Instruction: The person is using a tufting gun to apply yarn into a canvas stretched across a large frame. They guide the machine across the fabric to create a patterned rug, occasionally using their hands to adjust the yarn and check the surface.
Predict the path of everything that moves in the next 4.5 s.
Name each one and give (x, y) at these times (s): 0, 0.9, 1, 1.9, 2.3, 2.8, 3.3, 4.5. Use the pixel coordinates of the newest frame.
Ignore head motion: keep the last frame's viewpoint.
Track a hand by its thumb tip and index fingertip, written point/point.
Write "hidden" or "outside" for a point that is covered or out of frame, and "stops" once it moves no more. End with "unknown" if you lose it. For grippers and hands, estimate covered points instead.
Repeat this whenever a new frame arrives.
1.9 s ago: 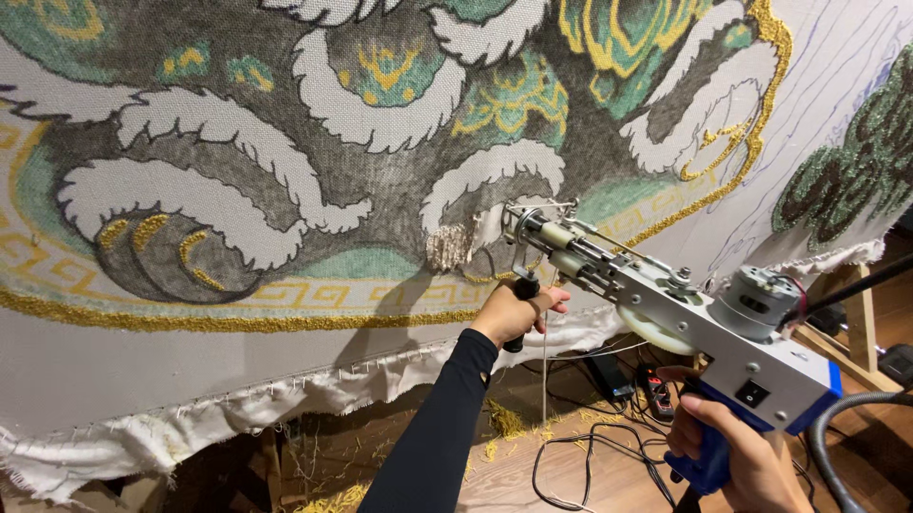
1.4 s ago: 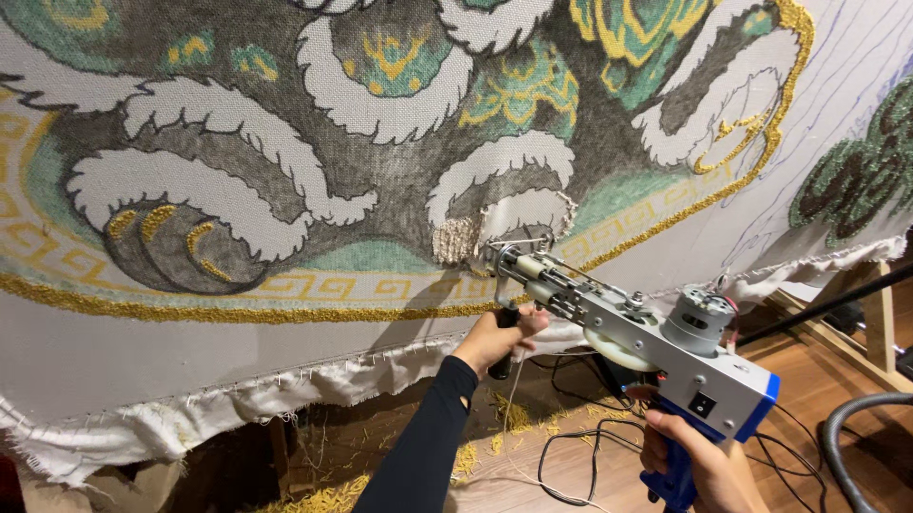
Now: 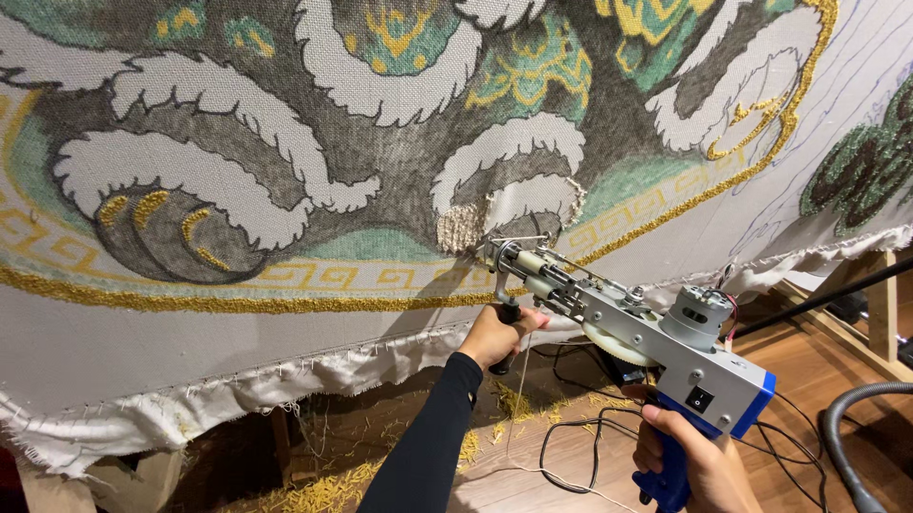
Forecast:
silver and blue tufting gun: (649, 342) (631, 326) (622, 322) (585, 315) (588, 313) (593, 302) (599, 285) (719, 317)
left hand: (539, 316)/(543, 324) (527, 309)/(521, 309) (521, 302)/(516, 306) (493, 279)/(480, 297) (500, 273)/(483, 295) (504, 263)/(491, 286) (506, 247)/(495, 271) (578, 279)/(581, 274)
right hand: (647, 407)/(643, 407) (623, 392)/(606, 380) (614, 389)/(600, 378) (564, 385)/(570, 397) (571, 382)/(577, 398) (584, 374)/(579, 386) (592, 362)/(592, 380) (722, 394)/(700, 373)

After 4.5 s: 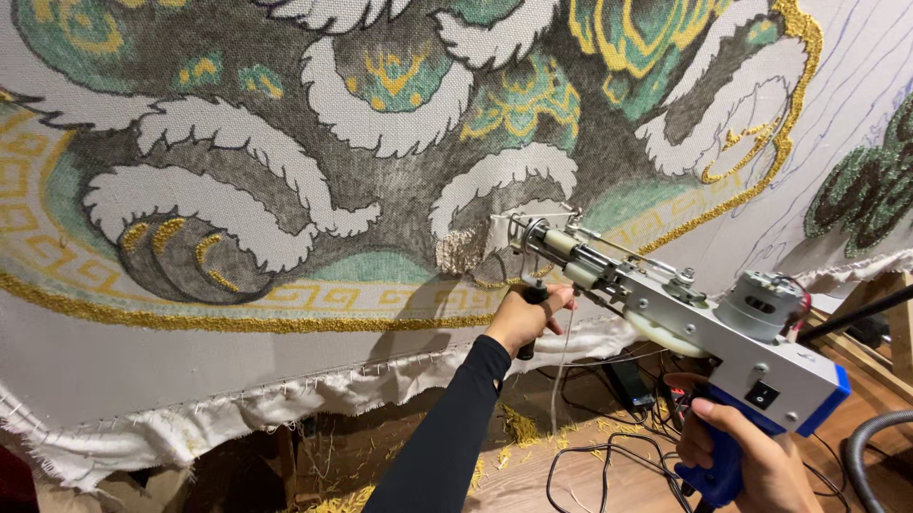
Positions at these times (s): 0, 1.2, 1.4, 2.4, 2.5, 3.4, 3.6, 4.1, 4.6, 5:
silver and blue tufting gun: (699, 328) (688, 334) (677, 336) (660, 331) (659, 331) (619, 323) (597, 323) (585, 327) (590, 315) (591, 310)
left hand: (567, 294)/(572, 291) (555, 333)/(564, 338) (550, 324)/(564, 324) (547, 320)/(555, 325) (546, 320)/(553, 324) (525, 305)/(521, 315) (511, 300)/(492, 317) (499, 298)/(479, 314) (501, 283)/(482, 299) (501, 281)/(481, 301)
right hand: (701, 401)/(683, 383) (700, 398)/(679, 405) (694, 406)/(664, 395) (670, 398)/(641, 388) (669, 397)/(640, 387) (619, 387)/(606, 381) (596, 390)/(588, 379) (572, 390)/(581, 400) (576, 383)/(584, 399) (577, 379)/(578, 382)

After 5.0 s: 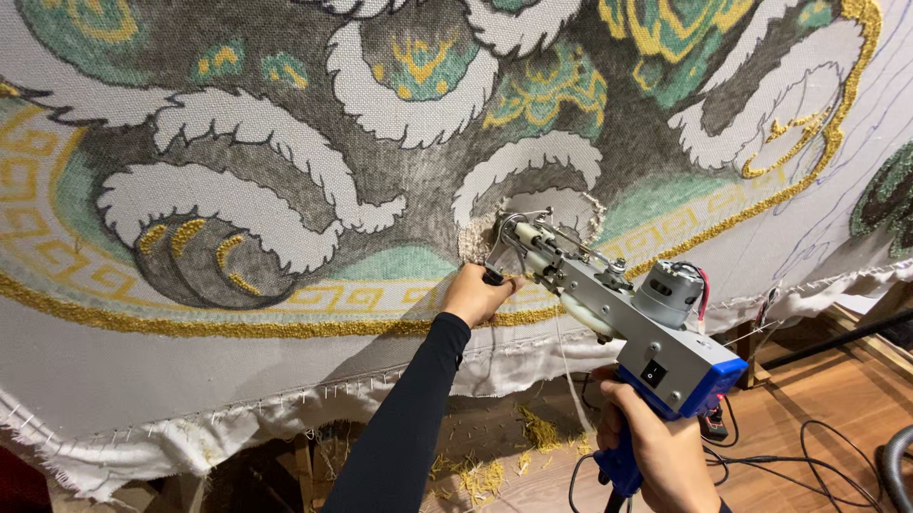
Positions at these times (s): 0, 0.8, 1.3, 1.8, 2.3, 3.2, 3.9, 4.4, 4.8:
silver and blue tufting gun: (622, 315) (630, 301) (646, 297) (750, 320) (798, 326) (701, 326) (690, 322) stops
left hand: (523, 281)/(502, 301) (525, 267)/(506, 280) (541, 260)/(512, 275) (611, 292)/(614, 297) (628, 309)/(619, 311) (584, 330)/(582, 332) (580, 323)/(570, 330) stops
right hand: (610, 389)/(610, 392) (618, 372)/(622, 385) (635, 375)/(630, 379) (762, 408)/(763, 419) (802, 415)/(787, 422) (720, 402)/(697, 389) (708, 398)/(707, 410) (704, 396)/(706, 412) (705, 396)/(713, 416)

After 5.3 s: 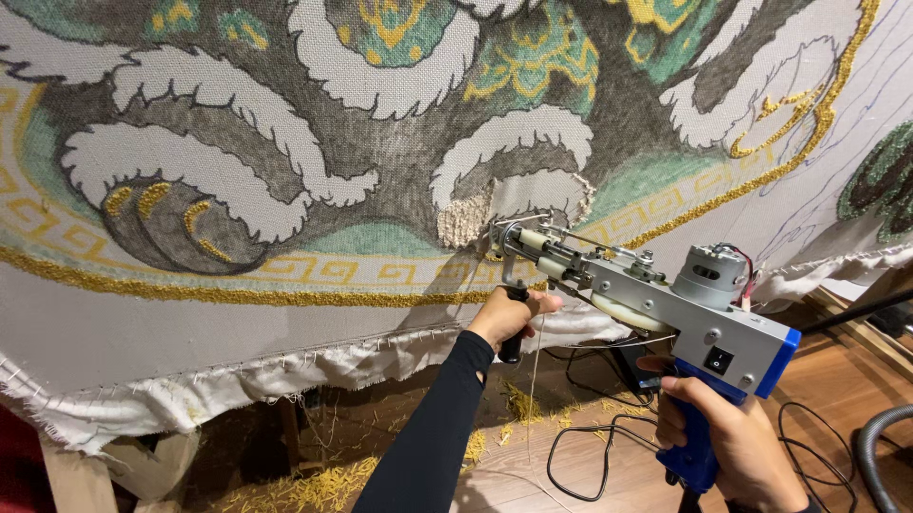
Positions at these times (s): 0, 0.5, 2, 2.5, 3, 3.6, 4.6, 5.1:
silver and blue tufting gun: (666, 306) (615, 308) (581, 299) (590, 289) (593, 276) (722, 295) (852, 272) (861, 279)
left hand: (558, 301)/(548, 309) (524, 285)/(517, 297) (485, 257)/(467, 270) (489, 248)/(467, 257) (491, 237)/(469, 244) (591, 274)/(591, 278) (494, 232)/(505, 237) (509, 262)/(501, 269)
right hand: (672, 381)/(675, 399) (614, 385)/(605, 373) (567, 372)/(561, 373) (567, 363)/(568, 372) (570, 348)/(574, 363) (733, 385)/(738, 408) (876, 375)/(806, 353) (887, 382)/(813, 356)

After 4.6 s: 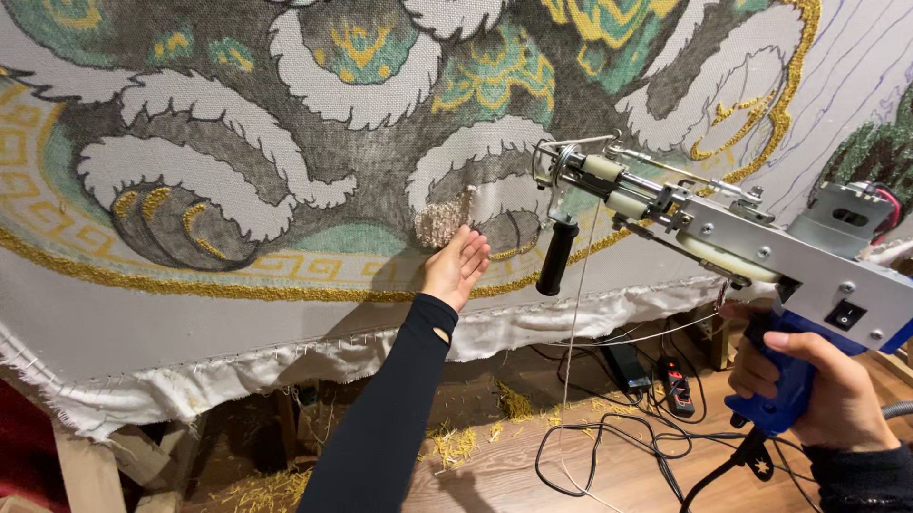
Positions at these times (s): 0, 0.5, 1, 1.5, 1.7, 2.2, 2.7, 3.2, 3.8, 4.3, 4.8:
left hand: (463, 229)/(476, 235) (476, 255)/(471, 263) (464, 230)/(457, 231) (469, 247)/(464, 250) (467, 248)/(461, 254) (460, 235)/(455, 236) (462, 243)/(457, 252) (471, 263)/(462, 271) (473, 232)/(464, 241) (474, 242)/(471, 251) (467, 256)/(465, 266)
right hand: (777, 338)/(726, 324) (785, 343)/(732, 326) (794, 348)/(744, 336) (793, 347)/(736, 328) (791, 347)/(732, 326) (789, 347)/(731, 328) (789, 348)/(730, 327) (793, 350)/(730, 329) (793, 351)/(733, 329) (799, 351)/(742, 335) (791, 353)/(731, 333)

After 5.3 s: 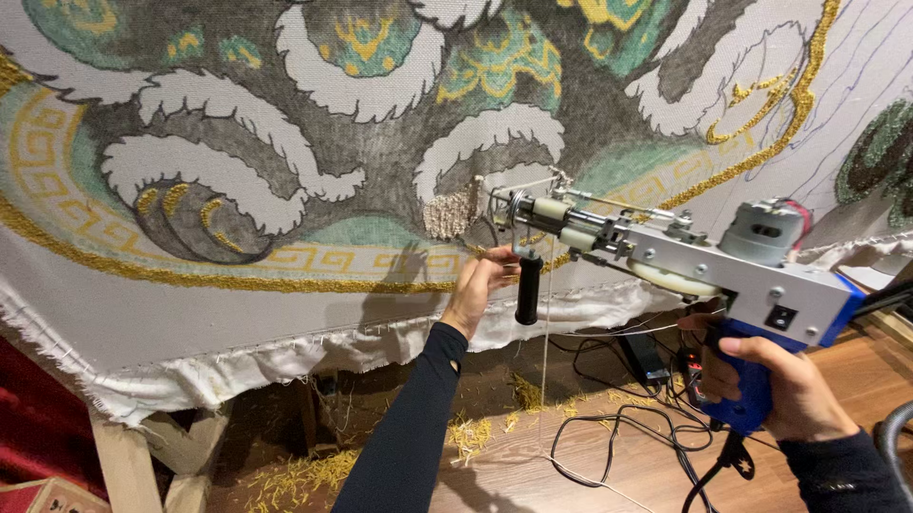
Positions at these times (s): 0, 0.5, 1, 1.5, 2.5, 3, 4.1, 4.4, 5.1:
silver and blue tufting gun: (713, 269) (657, 269) (668, 280) (646, 281) (633, 276) (630, 277) (577, 277) (555, 274) (540, 286)
left hand: (504, 261)/(519, 254) (529, 276)/(533, 270) (531, 300)/(536, 304) (526, 284)/(525, 291) (522, 281)/(520, 281) (522, 281)/(519, 281) (492, 270)/(493, 277) (473, 262)/(457, 280) (434, 243)/(420, 223)
right hand: (729, 346)/(687, 329) (674, 332)/(654, 337) (679, 347)/(665, 353) (649, 343)/(633, 339) (632, 336)/(629, 347) (625, 337)/(607, 335) (566, 338)/(563, 334) (564, 351)/(568, 330) (536, 355)/(535, 347)

